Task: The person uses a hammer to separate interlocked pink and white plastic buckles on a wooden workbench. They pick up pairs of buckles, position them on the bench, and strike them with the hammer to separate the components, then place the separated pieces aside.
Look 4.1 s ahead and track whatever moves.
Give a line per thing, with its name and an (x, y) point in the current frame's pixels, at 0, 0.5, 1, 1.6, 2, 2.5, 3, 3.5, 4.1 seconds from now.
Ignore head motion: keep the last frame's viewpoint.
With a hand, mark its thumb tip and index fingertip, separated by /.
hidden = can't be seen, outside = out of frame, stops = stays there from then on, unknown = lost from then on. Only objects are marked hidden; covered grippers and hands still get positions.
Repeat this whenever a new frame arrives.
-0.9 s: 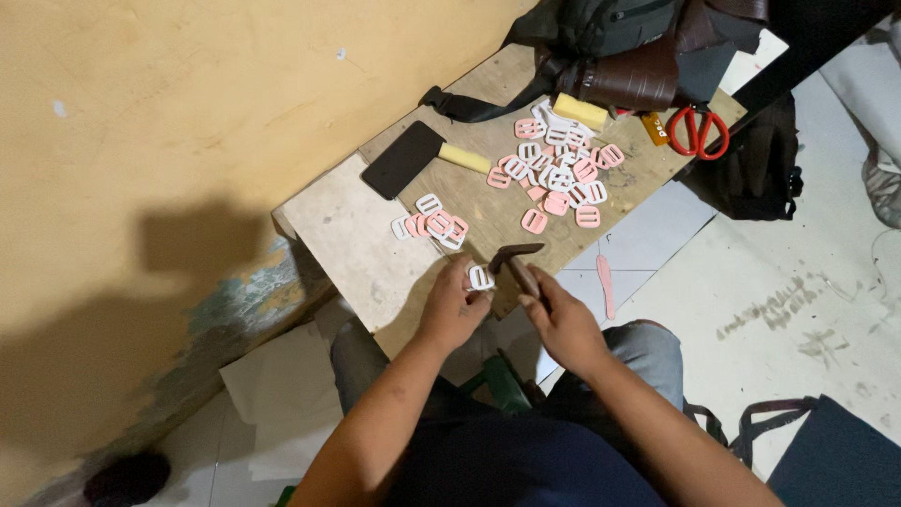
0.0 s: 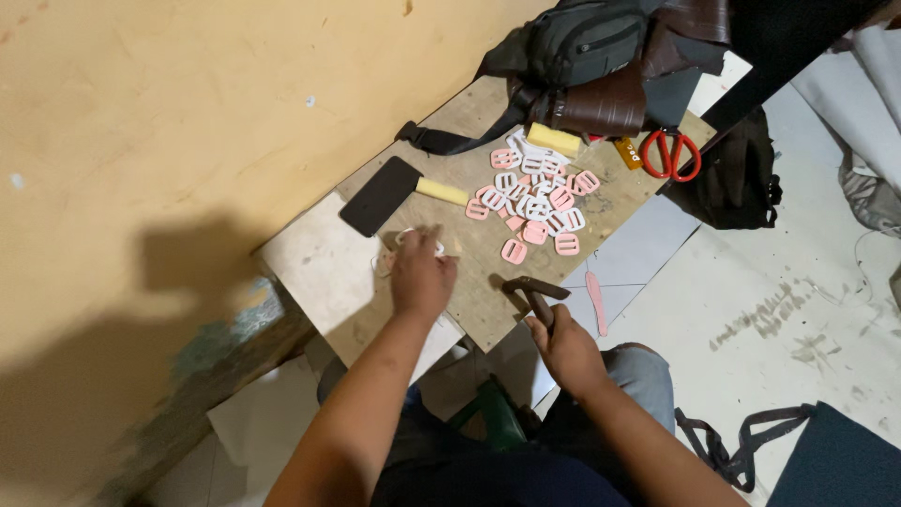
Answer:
hammer with wooden handle: (538, 301) (539, 304) (534, 293) (522, 323) (531, 318) (523, 314) (510, 334) (502, 323) (517, 343)
pink plastic buckle: (514, 251) (511, 253) (484, 321) (493, 351) (494, 348) (466, 319) (472, 312) (476, 319) (478, 319)
left hand: (453, 262)/(443, 230) (497, 261)/(512, 239) (485, 322)/(492, 315) (491, 346)/(486, 332) (491, 351)/(485, 340) (464, 324)/(460, 303) (470, 314)/(467, 318) stops
right hand: (525, 319)/(551, 318) (524, 319)/(549, 317) (521, 314)/(544, 315) (505, 360)/(505, 333) (508, 351)/(512, 333) (514, 343)/(521, 340) (513, 358)/(526, 342) (508, 351)/(518, 331) (517, 365)/(531, 352)

